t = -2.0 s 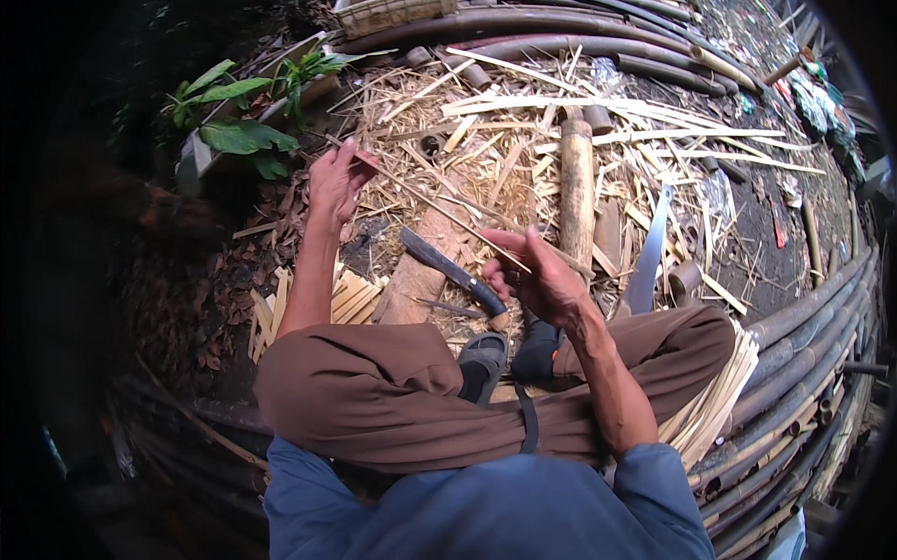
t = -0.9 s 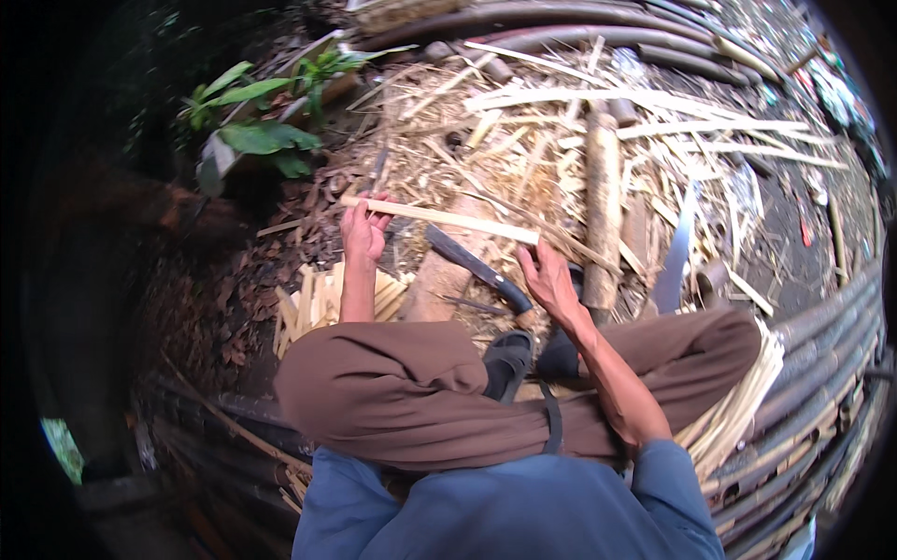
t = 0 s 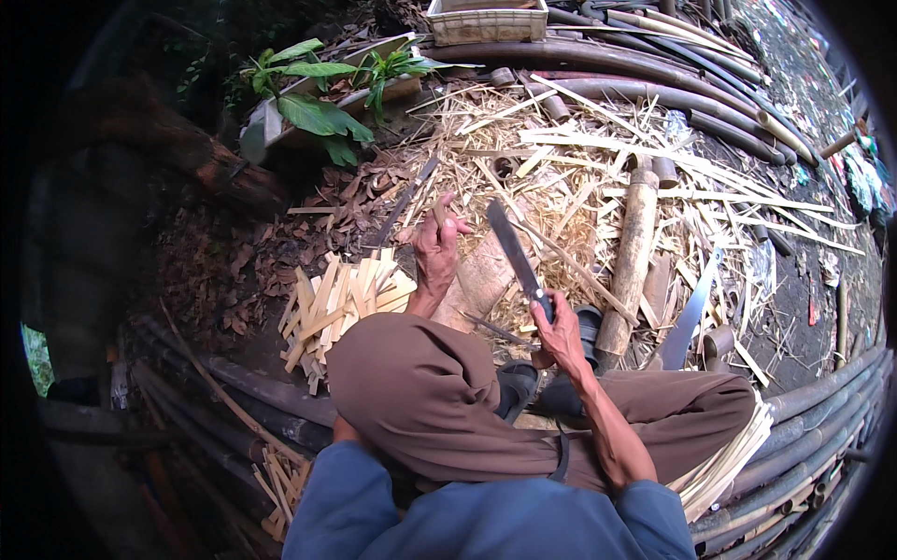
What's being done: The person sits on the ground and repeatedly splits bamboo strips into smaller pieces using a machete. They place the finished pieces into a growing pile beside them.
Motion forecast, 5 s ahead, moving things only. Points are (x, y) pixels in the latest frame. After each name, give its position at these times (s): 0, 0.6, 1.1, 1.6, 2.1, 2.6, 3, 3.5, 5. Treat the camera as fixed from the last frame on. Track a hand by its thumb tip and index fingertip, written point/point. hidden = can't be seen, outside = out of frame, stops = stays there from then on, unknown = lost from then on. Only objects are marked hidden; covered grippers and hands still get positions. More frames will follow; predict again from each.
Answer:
machete with dark handle: (521, 263) (532, 237) (528, 244) (527, 246) (522, 219) (529, 220) (523, 220) (481, 234) (481, 271)
flat bamboo strip: (442, 217) (503, 265) (512, 266) (514, 266) (520, 254) (529, 253) (523, 257) (485, 256) (472, 275)
left hand: (452, 220)/(451, 197) (495, 251)/(511, 269) (506, 256)/(526, 265) (508, 257)/(527, 266) (509, 244)/(523, 262) (518, 244)/(531, 260) (503, 250)/(525, 237) (463, 236)/(470, 256) (471, 264)/(465, 275)
right hand: (534, 305)/(542, 296) (548, 282)/(533, 272) (542, 283)/(523, 297) (539, 284)/(520, 278) (535, 281)/(530, 253) (545, 287)/(545, 252) (546, 286)/(543, 259) (495, 288)/(505, 257) (499, 318)/(506, 309)

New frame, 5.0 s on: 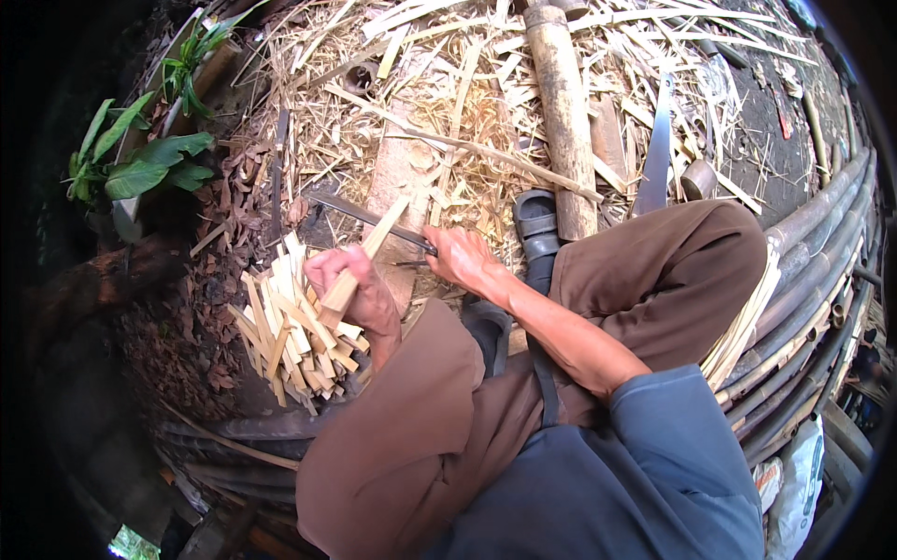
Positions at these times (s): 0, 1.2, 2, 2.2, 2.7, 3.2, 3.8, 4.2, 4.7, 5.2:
machete with dark handle: (381, 224) (410, 215) (437, 225) (431, 235) (473, 257) stops
flat bamboo strip: (364, 256) (340, 227) (355, 216) (317, 237) (325, 245) (337, 220) (769, 301) hidden hidden hidden
left hand: (354, 247)/(358, 259) (299, 215)/(318, 218) (298, 208)/(318, 217) (239, 253)/(257, 246) (205, 274)/(231, 288) (204, 179)/(221, 208) (508, 161)/(491, 143) (485, 220)/(474, 190) (464, 222)/(459, 195) (466, 223)/(462, 198)
right hand: (432, 257)/(434, 242) (440, 241)/(440, 233) (463, 257)/(465, 249) (461, 260)/(472, 245) (429, 197)/(421, 213) (439, 237)/(432, 204) (752, 343)/(748, 347) (712, 325)/(724, 321) (711, 325)/(724, 316) (720, 326)/(717, 326)

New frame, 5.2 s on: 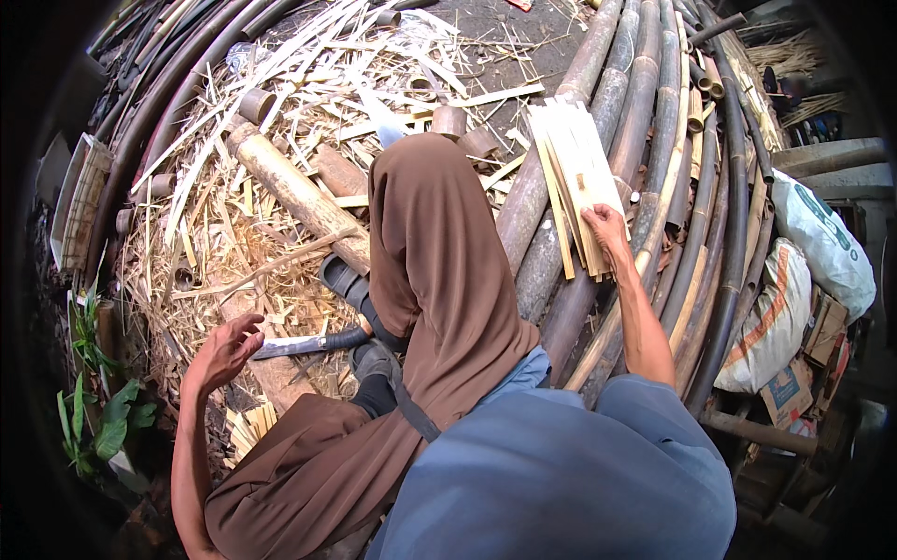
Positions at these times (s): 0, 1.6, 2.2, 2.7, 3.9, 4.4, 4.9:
machete with dark handle: (311, 343) (282, 360) (179, 402) (152, 456) (143, 441) (134, 443) (170, 422)
flat bamboo strip: hidden (134, 396) (199, 396) (223, 367) (218, 363) (211, 366) (222, 372)
pile of long pale bamboo strips: (577, 182) (560, 199) stops
left hand: (262, 335)/(259, 318) (128, 387)/(120, 373) (192, 412)/(205, 388) (212, 379)/(231, 359) (210, 370)/(225, 352) (203, 389)/(222, 361) (169, 463)/(182, 425)
right hand: (585, 208)/(586, 209) (330, 346)/(314, 318) (264, 375)/(238, 346) (216, 386)/(245, 397) (233, 393)/(210, 370) (233, 404)/(206, 380) (243, 388)/(228, 358)

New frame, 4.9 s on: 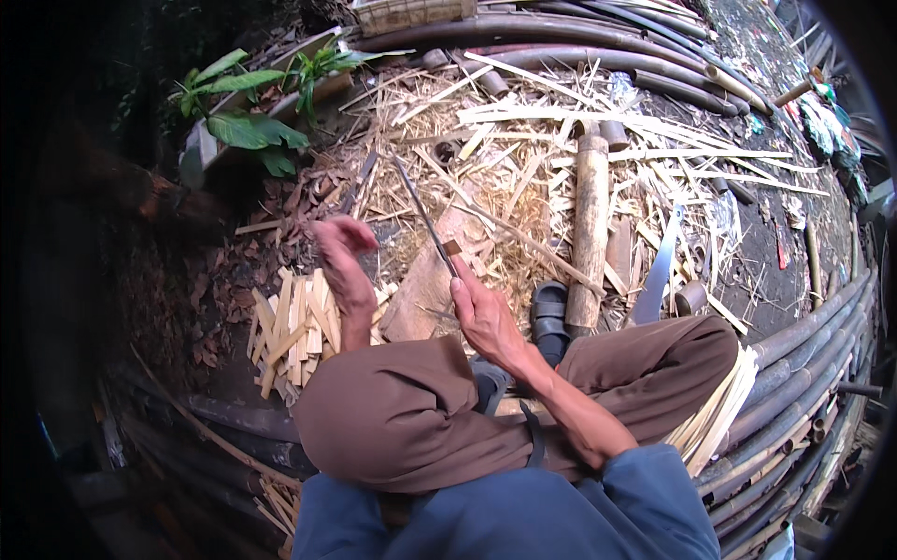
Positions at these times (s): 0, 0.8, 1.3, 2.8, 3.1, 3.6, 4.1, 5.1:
machete with dark handle: (432, 231) (396, 236) (401, 251) (419, 263) (441, 263) (457, 272) (477, 285) (477, 285)
flat bamboo strip: (451, 251) (404, 243) (402, 246) (390, 244) (390, 237) (390, 244) (429, 246) (712, 399)
left hand: (309, 225)/(357, 224) (362, 236)/(382, 244) (372, 235)/(389, 250) (332, 239)/(355, 249) (332, 234)/(354, 247) (322, 235)/(339, 245) (303, 202)/(336, 211) (506, 286)/(506, 273)
right hand: (456, 281)/(464, 249) (415, 284)/(427, 281) (435, 285)/(442, 297) (428, 307)/(439, 308) (447, 295)/(458, 303) (469, 294)/(479, 300) (539, 265)/(555, 285) (676, 417)/(692, 408)

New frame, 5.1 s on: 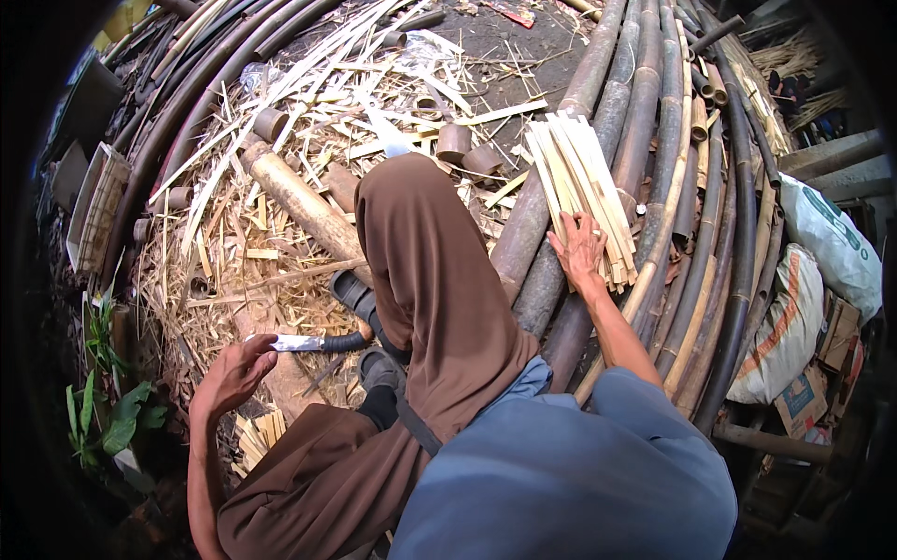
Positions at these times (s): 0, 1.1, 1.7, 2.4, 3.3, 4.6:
machete with dark handle: (314, 343) (314, 343) (314, 343) (314, 343) (313, 328) (299, 383)
flat bamboo strip: hidden hidden (349, 456) (348, 446) (260, 418) (217, 405)
left hand: (272, 356)/(272, 341) (250, 359)/(254, 357) (338, 515)/(345, 517) (350, 477)/(350, 476) (281, 428)/(274, 412) (215, 443)/(232, 438)
right hand: (559, 235)/(564, 214) (334, 218)/(331, 210) (373, 320)/(375, 317) (367, 328)/(367, 322) (335, 344)/(340, 330) (299, 391)/(309, 378)

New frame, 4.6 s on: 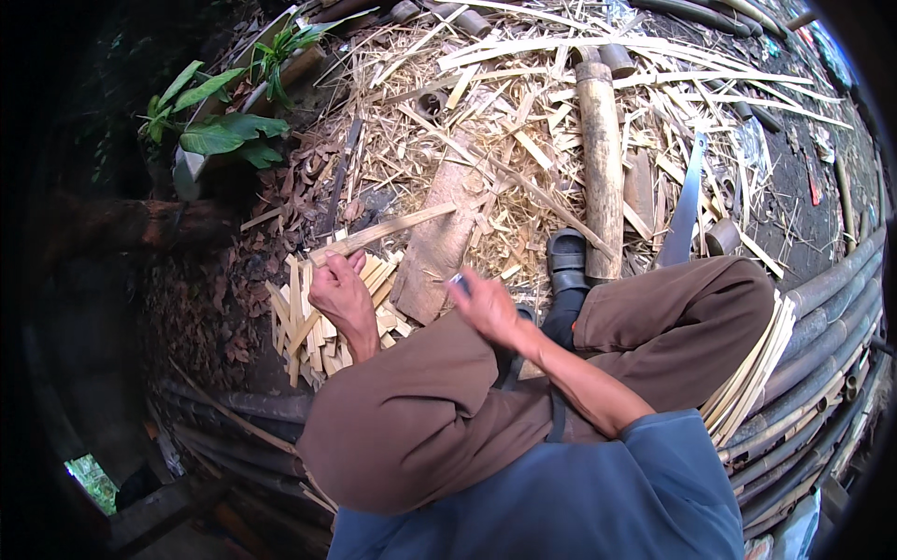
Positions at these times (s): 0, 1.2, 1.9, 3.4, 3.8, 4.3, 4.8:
machete with dark handle: (451, 274) (477, 234) (445, 179) (419, 197) (410, 194) (394, 197) (354, 247)
flat bamboo strip: (381, 231) (373, 214) (398, 201) (445, 223) (436, 224) (418, 239) (393, 251)
left hand: (329, 252)/(347, 260) (351, 209)/(336, 187) (418, 194)/(417, 185) (462, 227)/(454, 215) (455, 224)/(444, 219) (415, 235)/(407, 227) (348, 259)/(367, 262)
right hand: (452, 284)/(465, 281) (494, 260)/(505, 275) (477, 264)/(473, 201) (459, 265)/(445, 231) (451, 271)/(440, 235) (440, 267)/(439, 231) (408, 291)/(422, 299)

